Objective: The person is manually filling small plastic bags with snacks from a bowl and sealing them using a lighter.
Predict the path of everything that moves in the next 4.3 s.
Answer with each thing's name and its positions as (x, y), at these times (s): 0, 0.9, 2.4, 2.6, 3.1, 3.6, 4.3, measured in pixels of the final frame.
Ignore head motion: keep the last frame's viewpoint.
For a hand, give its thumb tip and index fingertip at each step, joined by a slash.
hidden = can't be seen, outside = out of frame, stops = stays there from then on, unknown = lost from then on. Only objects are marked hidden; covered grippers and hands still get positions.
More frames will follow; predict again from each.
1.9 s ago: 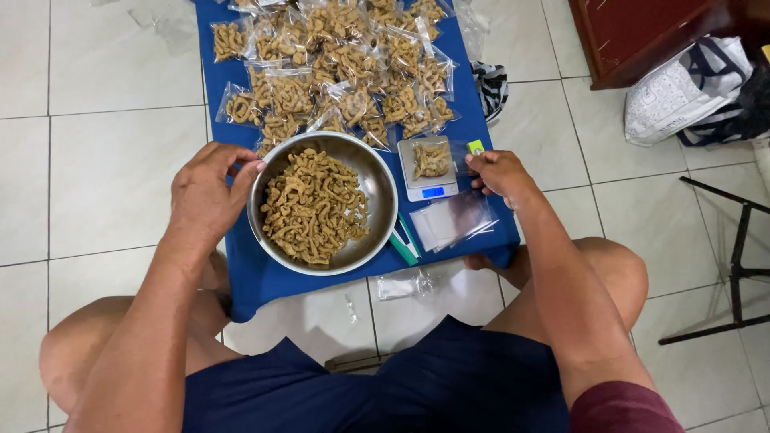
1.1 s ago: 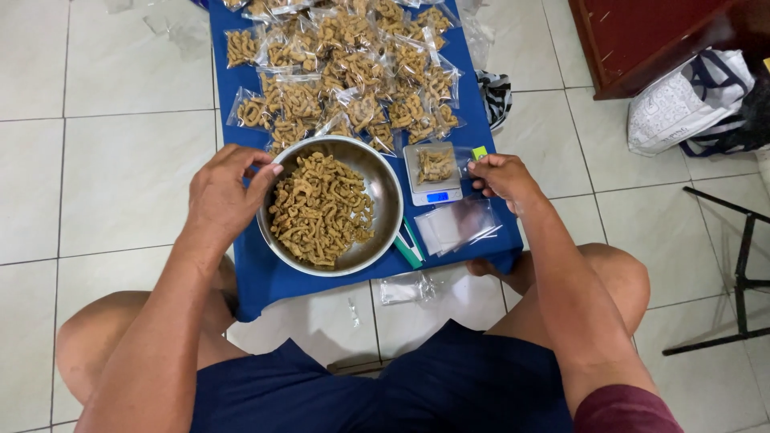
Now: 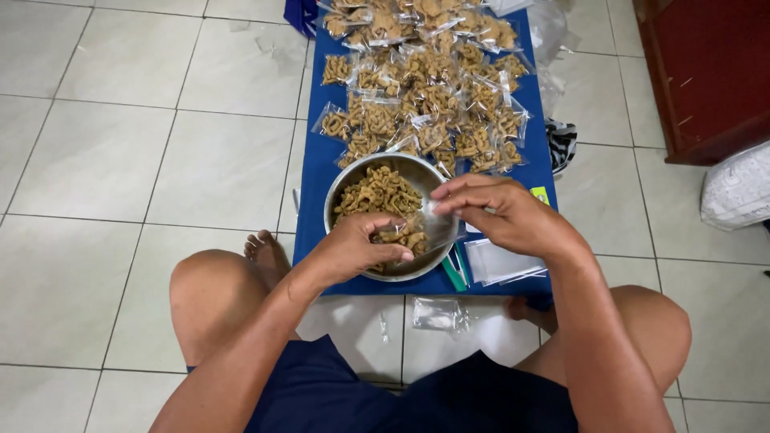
small clear bag of snacks: (407, 235) (409, 239) (390, 248) (445, 216) (478, 203) stops
left hand: (409, 255)/(408, 227) (407, 264)/(410, 232) (397, 221)/(399, 218) (387, 210)/(387, 197) (366, 192)/(369, 189) stops
right hand: (455, 212)/(437, 215) (433, 221)/(423, 223) (399, 235)/(401, 225) (470, 195)/(467, 196) (500, 201)/(500, 203) (497, 208)/(506, 199) (528, 182)/(528, 172)

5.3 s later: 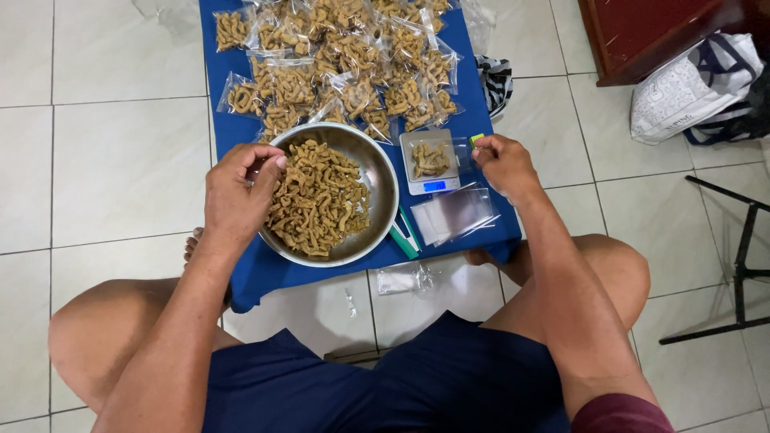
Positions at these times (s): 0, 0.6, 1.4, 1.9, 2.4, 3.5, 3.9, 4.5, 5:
small clear bag of snacks: (431, 159) (431, 159) (434, 161) (446, 156) (311, 197) (280, 176) (283, 173) (280, 188) (293, 184)
left hand: (281, 161)/(282, 158) (282, 162)/(282, 159) (284, 162)/(285, 159) (304, 169)/(303, 163) (331, 214)/(331, 185) (298, 194)/(289, 168) (310, 201)/(301, 171) (323, 210)/(315, 172) (326, 202)/(319, 161)
right hand: (478, 155)/(476, 148) (477, 155)/(478, 145) (472, 154)/(480, 141) (467, 142)/(469, 116) (332, 173)/(294, 130) (365, 204)/(366, 199) (362, 182)/(359, 180) (303, 158)/(312, 156) (331, 167)/(323, 164)

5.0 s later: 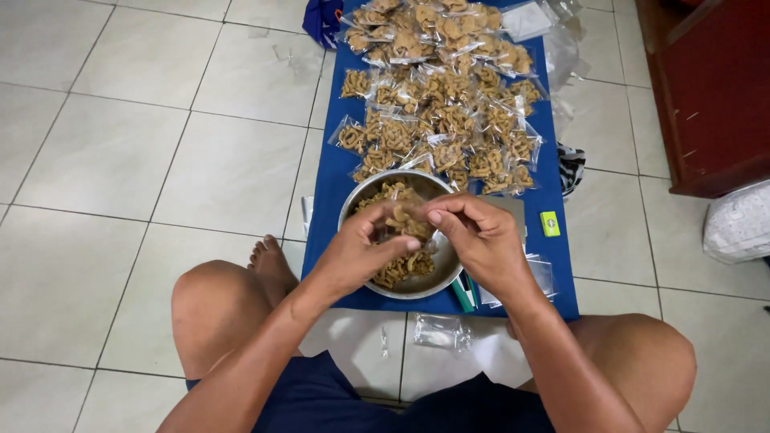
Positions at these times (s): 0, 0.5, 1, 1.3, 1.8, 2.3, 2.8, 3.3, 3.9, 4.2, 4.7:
small clear bag of snacks: (409, 224) (439, 256) (444, 258) (447, 267) (454, 283) (451, 273) (450, 280) (452, 290) (460, 305) (469, 310) (466, 298)
left hand: (418, 244)/(417, 210) (425, 220)/(435, 224) (429, 239)/(444, 247) (423, 238)/(439, 248) (445, 253)/(459, 264) (432, 249)/(450, 251) (443, 260)/(449, 256) (453, 274)/(450, 263) (443, 266)/(447, 255) (442, 276)/(453, 270) (450, 295)/(458, 279)
right hand: (434, 217)/(427, 214) (475, 227)/(464, 228) (481, 237)/(475, 215) (485, 256)/(479, 241) (475, 284)/(470, 262) (472, 255)/(466, 255) (462, 271)/(457, 238) (467, 258)/(457, 267) (477, 263)/(467, 258) (486, 273)/(478, 267) (479, 285)/(491, 283)

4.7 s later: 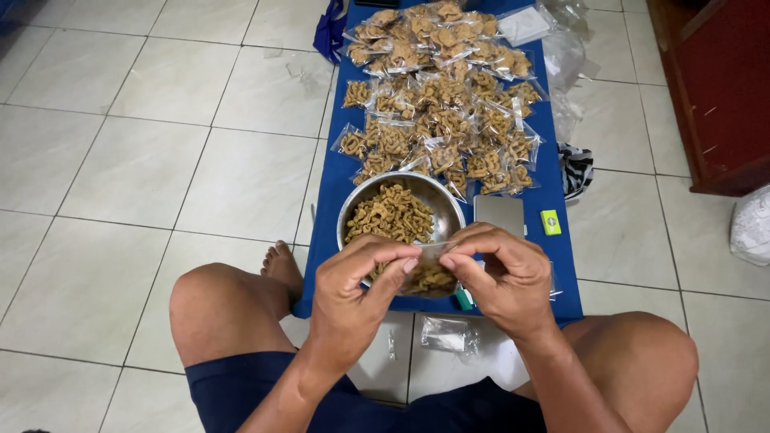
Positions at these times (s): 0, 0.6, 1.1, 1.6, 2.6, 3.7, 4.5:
small clear bag of snacks: (428, 272) (423, 269) (425, 288) (433, 295) (417, 269) (412, 258) (371, 227)
green stapler: (463, 298) (463, 298) (463, 298) (463, 298) (463, 298) (463, 298) (463, 271)
left hand: (411, 268)/(417, 253) (411, 262)/(416, 256) (405, 263)/(413, 249) (396, 274)/(414, 262) (403, 254)/(412, 247) (406, 242)/(412, 242) (360, 202)/(371, 204)
right hand: (444, 262)/(453, 258) (437, 264)/(436, 241) (443, 251)/(436, 242) (458, 266)/(445, 261) (434, 255)/(438, 219) (438, 237)/(437, 242) (462, 280)/(471, 277)

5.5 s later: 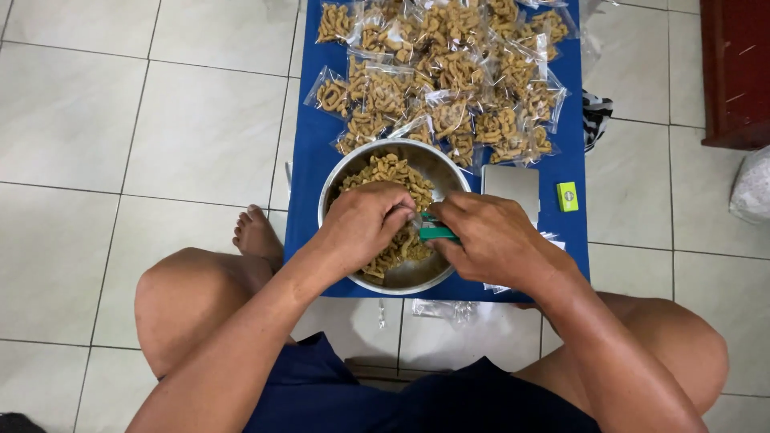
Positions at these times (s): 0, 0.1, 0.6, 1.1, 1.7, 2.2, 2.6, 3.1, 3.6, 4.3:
small clear bag of snacks: (407, 241) (407, 242) (407, 246) (407, 238) (407, 231) (400, 241) (400, 248) (402, 250) (409, 227) (430, 210)
green stapler: (439, 230) (436, 230) (430, 233) (454, 220) (460, 211) (437, 231) (432, 236) (432, 239) (501, 251) (474, 275)
left hand: (407, 212)/(413, 212) (408, 207)/(416, 208) (409, 217)/(416, 212) (405, 220)/(411, 220) (400, 205)/(409, 205) (404, 211)/(413, 210) (408, 218)/(419, 219) (408, 222)/(421, 227) (403, 199)/(411, 198) (414, 190)/(419, 188)
right hand: (435, 237)/(433, 216) (434, 240)/(433, 217) (430, 240)/(430, 222) (430, 243)/(439, 215) (432, 224)/(437, 212) (447, 230)/(446, 220) (425, 240)/(431, 226) (426, 247)/(430, 230) (489, 263)/(508, 230) (476, 253)/(482, 240)

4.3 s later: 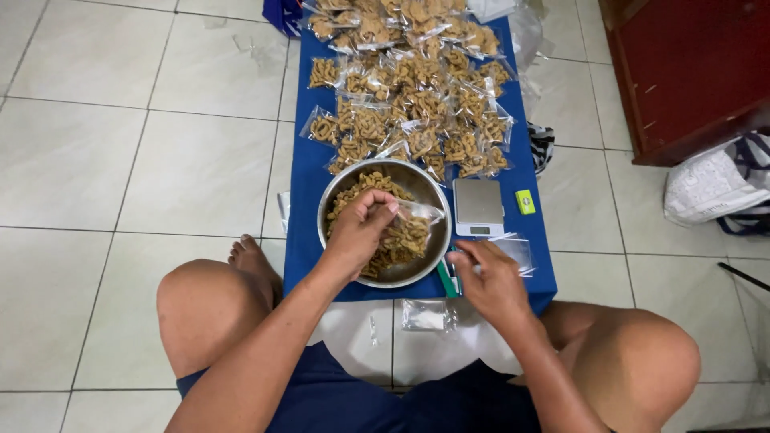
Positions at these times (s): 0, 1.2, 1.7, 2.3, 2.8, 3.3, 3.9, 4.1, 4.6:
small clear bag of snacks: (408, 230) (420, 151) stops
empty clear plastic bag: hidden hidden hidden (486, 262) (483, 268) (503, 262) (431, 235) (413, 235) (411, 245)
left hand: (393, 206)/(397, 204) (427, 308)/(462, 305) unknown
right hand: (449, 256)/(453, 246) (445, 134)/(458, 126) (527, 227)/(522, 225) (508, 267)/(528, 259) (511, 263)/(521, 250) (529, 260)/(528, 261) (460, 241)/(465, 236) (447, 227)/(456, 204) (412, 250)/(413, 245)

